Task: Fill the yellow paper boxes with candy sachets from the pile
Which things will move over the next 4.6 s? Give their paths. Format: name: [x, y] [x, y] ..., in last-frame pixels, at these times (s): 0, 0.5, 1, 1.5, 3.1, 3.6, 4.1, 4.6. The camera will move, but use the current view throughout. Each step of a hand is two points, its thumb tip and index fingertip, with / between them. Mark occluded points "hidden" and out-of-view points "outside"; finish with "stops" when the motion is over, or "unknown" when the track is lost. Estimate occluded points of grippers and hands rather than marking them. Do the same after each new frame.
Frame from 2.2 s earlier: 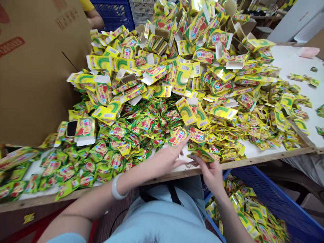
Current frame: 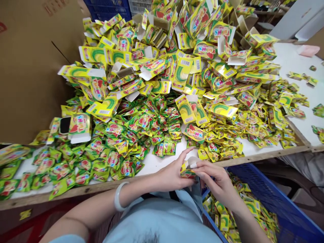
yellow paper candy box: [187, 170] [275, 119] [279, 118] stops
yellow paper candy box: [194, 132] [194, 132] [194, 132] [194, 132] [188, 159] [185, 166] [188, 176] [290, 100]
bunch of candy sachets: hidden hidden [161, 148] [176, 144] [215, 153] [199, 161] hidden hidden
left hand: [195, 184]/[194, 149] [169, 159]/[182, 147] [162, 143]/[165, 139] [177, 145]/[178, 143] [201, 176]/[196, 153] [193, 181]/[195, 150] [195, 196]/[198, 155] [170, 139]/[174, 133]
right hand: [197, 174]/[189, 174] [250, 138]/[258, 131] [184, 135]/[182, 132] [182, 150]/[190, 140] [210, 157]/[214, 152] [204, 168]/[193, 161] [199, 188]/[189, 183] [266, 115]/[273, 112]

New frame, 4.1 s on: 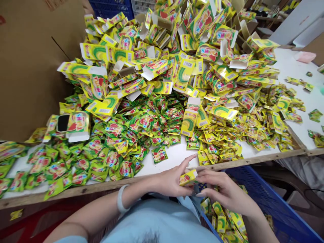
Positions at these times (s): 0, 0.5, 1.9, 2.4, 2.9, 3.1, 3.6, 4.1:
yellow paper candy box: [188, 178] [288, 104] [284, 103] stops
yellow paper candy box: [189, 120] [189, 120] [189, 120] [189, 120] [191, 145] [191, 162] [182, 164] [184, 170]
bunch of candy sachets: hidden hidden [185, 156] [192, 155] [224, 149] [204, 145] [189, 165] hidden
left hand: [196, 198]/[198, 156] [170, 140]/[174, 134] [185, 164]/[189, 140] [193, 136]/[183, 119] unknown
right hand: [199, 189]/[189, 185] [265, 118]/[272, 115] [192, 157]/[193, 156] [194, 159]/[190, 157] [219, 153]/[214, 149] [207, 153]/[204, 147] [198, 169]/[187, 165] [198, 173]/[193, 174]

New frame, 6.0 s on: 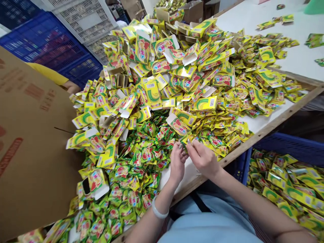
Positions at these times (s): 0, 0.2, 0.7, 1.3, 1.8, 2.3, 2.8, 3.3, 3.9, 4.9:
yellow paper candy box: [178, 125] [178, 125] [178, 124] [188, 153] [192, 158] [199, 167] [249, 83] [297, 70] stops
bunch of candy sachets: [184, 146] [184, 148] [203, 147] [203, 132] [197, 151] hidden hidden hidden hidden hidden
bunch of candy sachets: hidden hidden hidden hidden hidden hidden hidden [197, 145] [193, 148] [208, 146]
left hand: [183, 145]/[183, 146] [183, 145]/[181, 145] [183, 125]/[166, 119] [195, 152]/[194, 147] [202, 168]/[195, 141] [205, 180]/[202, 149] [198, 146]/[189, 134] [192, 142]/[187, 135] [190, 142]/[196, 147] [189, 120]/[182, 112]
right hand: [189, 150]/[186, 146] [190, 156]/[188, 147] [201, 149]/[202, 147] [205, 138]/[201, 134] [205, 155]/[195, 157] [208, 169]/[207, 179] [228, 116]/[227, 110] [203, 152]/[200, 152] [203, 148]/[198, 148] [207, 150]/[203, 148]

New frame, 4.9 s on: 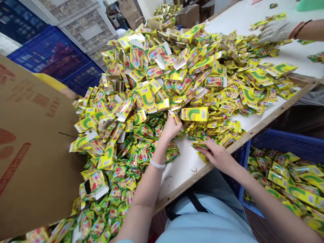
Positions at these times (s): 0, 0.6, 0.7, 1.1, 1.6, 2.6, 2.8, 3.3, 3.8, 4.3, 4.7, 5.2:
yellow paper candy box: [175, 119] [179, 150] [182, 154] [185, 154] [187, 163] hidden hidden hidden hidden hidden hidden hidden
yellow paper candy box: [147, 98] [147, 98] [147, 98] [147, 98] [147, 98] [147, 98] [147, 98] [147, 98] [147, 98] [174, 126] [174, 135] [168, 159]
bunch of candy sachets: [200, 146] [189, 141] [189, 146] [194, 147] hidden hidden hidden hidden hidden hidden hidden hidden
bunch of candy sachets: hidden hidden hidden hidden hidden [204, 145] [203, 148] [198, 146] [194, 147] [198, 149] [205, 142] [182, 145]
left hand: [183, 121]/[178, 113] [194, 160]/[192, 146] [194, 162]/[190, 140] [193, 163]/[187, 136] [195, 177]/[191, 142] [195, 146]/[194, 137] [190, 142]/[192, 137] [190, 144]/[188, 137] [191, 147]/[188, 142] [177, 115]/[157, 108] [178, 137]/[178, 129] [192, 163]/[186, 161]
right hand: [200, 150]/[197, 148] [188, 142]/[183, 142] [192, 145]/[186, 148] [196, 146]/[196, 151] [195, 158]/[199, 164] [213, 151]/[213, 142] [212, 143]/[210, 140] [206, 142]/[204, 144] [194, 149]/[195, 134] [197, 152]/[192, 148] [203, 145]/[204, 141] [183, 150]/[175, 151]

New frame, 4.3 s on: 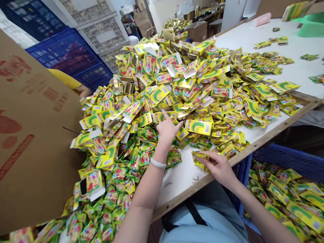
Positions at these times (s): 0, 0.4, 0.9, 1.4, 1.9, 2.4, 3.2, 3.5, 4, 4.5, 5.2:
yellow paper candy box: [178, 131] [179, 139] [180, 161] [183, 173] [183, 181] [184, 186] [238, 99] hidden hidden hidden hidden
yellow paper candy box: [198, 127] [198, 127] [198, 127] [198, 127] [198, 127] [198, 127] [198, 127] [198, 127] [198, 127] [201, 127] [189, 144]
bunch of candy sachets: [201, 156] [209, 149] [189, 150] [190, 167] [191, 175] hidden hidden hidden hidden hidden hidden
bunch of candy sachets: hidden hidden hidden hidden hidden hidden [202, 164] [201, 162] [180, 163] [219, 149] [208, 157]
left hand: [182, 121]/[162, 112] [181, 142]/[182, 134] [196, 170]/[190, 168] [192, 182]/[191, 169] [192, 196]/[192, 169] [194, 203]/[191, 168] [183, 166]/[184, 160] [175, 164]/[178, 158] [180, 166]/[184, 163] [194, 132]/[193, 128] [194, 153]/[189, 147]
right hand: [200, 159]/[195, 154] [208, 152]/[208, 148] [189, 156]/[181, 155] [193, 172]/[183, 171] [192, 176]/[193, 179] [190, 183]/[193, 192] [229, 121]/[233, 115] [206, 166]/[209, 163] [187, 164]/[192, 159] [216, 152]/[218, 152] [212, 157]/[212, 157]

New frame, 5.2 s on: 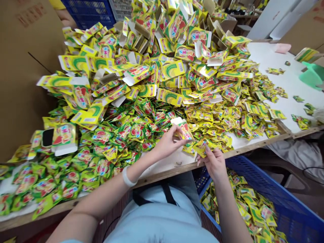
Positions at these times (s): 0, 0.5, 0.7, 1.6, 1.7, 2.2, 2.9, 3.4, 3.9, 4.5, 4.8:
yellow paper candy box: [183, 131] [169, 145] [172, 151] [175, 156] [174, 156] [176, 159] hidden hidden hidden hidden hidden
yellow paper candy box: [170, 97] [170, 97] [170, 97] [170, 97] [170, 97] [170, 97] [170, 97] [170, 97] [170, 97] [168, 109] [172, 136]
bunch of candy sachets: [204, 147] [187, 152] [178, 140] [179, 151] hidden hidden hidden hidden hidden hidden hidden
bunch of candy sachets: hidden hidden hidden hidden hidden hidden [194, 140] [189, 141] [193, 143] [200, 142] [183, 140]
left hand: [190, 140]/[184, 133] [173, 149]/[177, 147] [179, 162]/[179, 150] [180, 168]/[183, 141] [180, 167]/[183, 139] [180, 174]/[183, 142] [187, 155]/[195, 148] [184, 149]/[184, 150] [188, 137]/[186, 120] [174, 111]/[167, 94] [173, 137]/[178, 136]
right hand: [205, 148]/[202, 149] [188, 155]/[187, 152] [186, 145]/[183, 141] [183, 157]/[177, 159] [184, 156]/[178, 156] [182, 167]/[174, 168] [198, 139]/[199, 136] [199, 140]/[195, 137] [196, 144]/[192, 140] [199, 144]/[199, 140] [185, 143]/[185, 139]

